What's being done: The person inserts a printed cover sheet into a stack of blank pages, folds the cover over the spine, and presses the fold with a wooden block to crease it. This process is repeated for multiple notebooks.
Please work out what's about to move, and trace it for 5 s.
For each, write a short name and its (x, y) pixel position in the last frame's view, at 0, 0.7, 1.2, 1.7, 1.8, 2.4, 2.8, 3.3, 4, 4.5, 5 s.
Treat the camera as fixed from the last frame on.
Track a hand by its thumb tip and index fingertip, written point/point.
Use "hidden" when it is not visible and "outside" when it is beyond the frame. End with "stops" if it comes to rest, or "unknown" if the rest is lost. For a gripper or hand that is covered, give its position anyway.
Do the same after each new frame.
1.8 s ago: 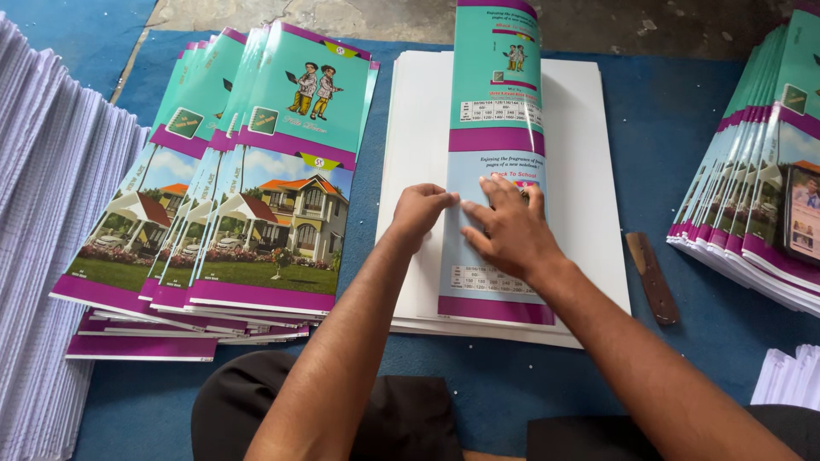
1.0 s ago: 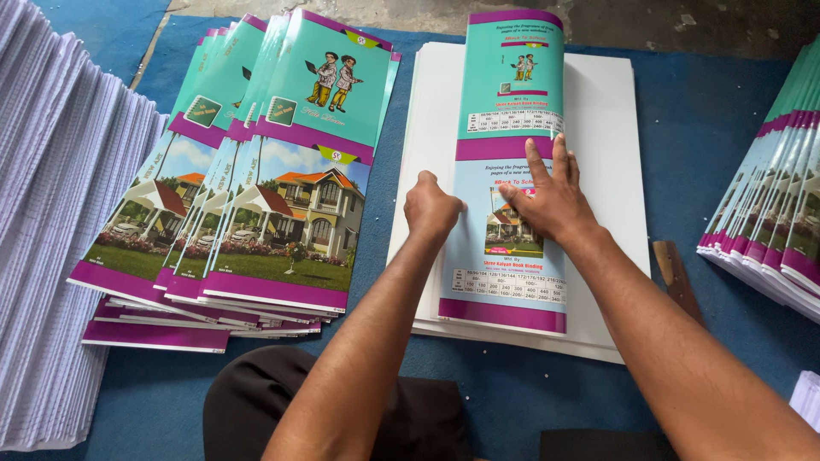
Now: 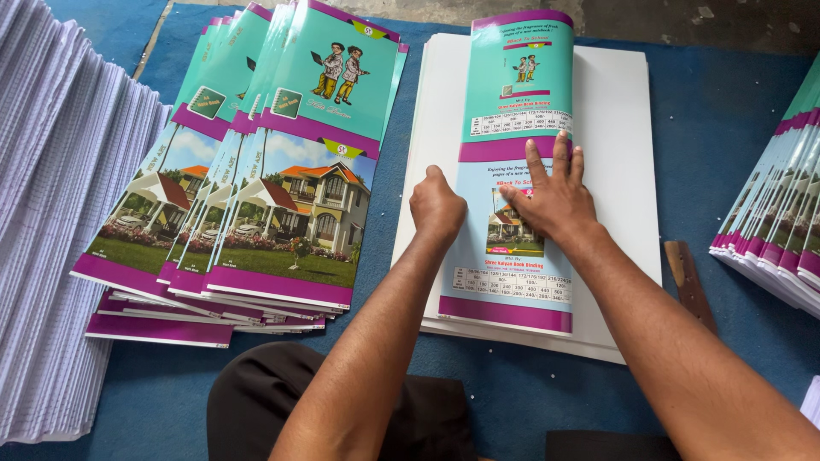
dark brown wooden block: (688, 284) (688, 284) (688, 284) (688, 284) (688, 284) (688, 284) (688, 284) (696, 287) (609, 191) (561, 192) (563, 123)
left hand: (450, 198)/(440, 185) (466, 198)/(471, 188) (479, 204)/(482, 171) (478, 199)/(491, 169) (479, 195)/(490, 169) (491, 227)/(487, 169) (494, 231)/(490, 167) (497, 231)/(488, 167) (495, 229)/(484, 163) (488, 229)/(494, 161) (488, 230)/(494, 162)
right hand: (499, 190)/(531, 143) (500, 189)/(528, 146) (513, 173)/(532, 132) (512, 177)/(528, 140) (511, 179)/(527, 142) (519, 184)/(531, 151) (628, 198)/(630, 181) (674, 279)/(686, 259) (595, 198)/(576, 176) (562, 213)/(533, 185) (553, 148)/(542, 125)

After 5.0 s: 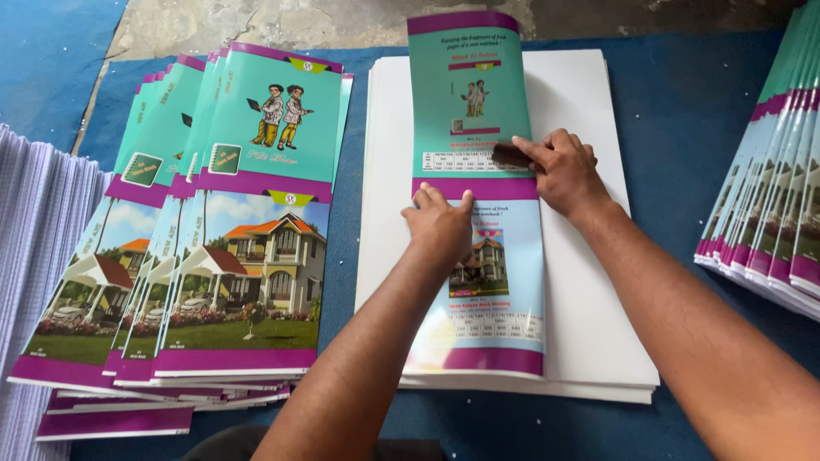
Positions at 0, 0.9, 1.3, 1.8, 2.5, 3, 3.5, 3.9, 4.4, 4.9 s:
dark brown wooden block: (523, 159) (527, 56) (528, 35) (521, 57) (531, 147) (542, 214) (552, 291) (561, 363) (587, 458) outside
left hand: (471, 265)/(469, 191) (467, 250)/(469, 186) (462, 248)/(467, 186) (465, 254)/(469, 187) (475, 258)/(460, 188) (474, 258)/(460, 190) (475, 258)/(459, 192) (474, 256)/(459, 192) (475, 258)/(458, 194) (464, 238)/(456, 206)
right hand: (530, 167)/(514, 145) (540, 80)/(539, 51) (540, 61)/(547, 33) (534, 80)/(531, 51) (532, 155)/(519, 132) (538, 204)/(519, 182) (542, 257)/(517, 234) (552, 304)/(519, 283) (558, 361)/(524, 343) (570, 364)/(531, 358)

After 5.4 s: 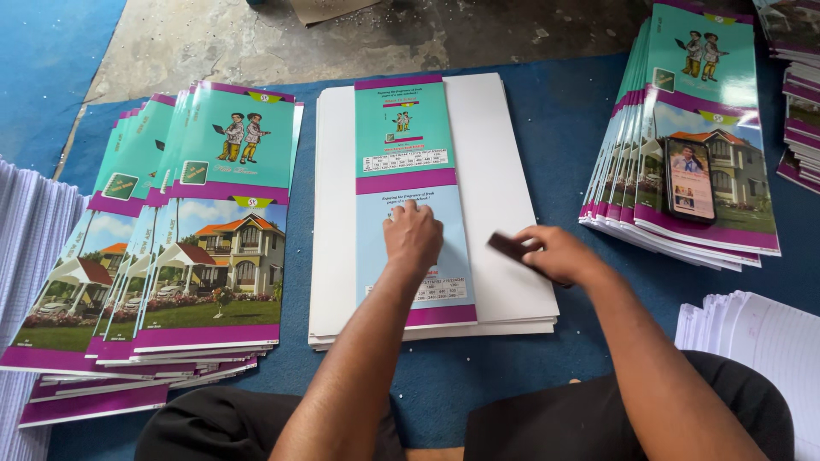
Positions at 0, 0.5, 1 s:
teal and purple printed cover sheet: (409, 191) (402, 190) (382, 189)
dark brown wooden block: (523, 255) (562, 242) hidden
left hand: (431, 223)/(425, 221) (457, 244)/(431, 204) (430, 228)/(418, 198)
right hand: (524, 260)/(510, 240) (564, 247)/(572, 234) (520, 249)/(540, 222)

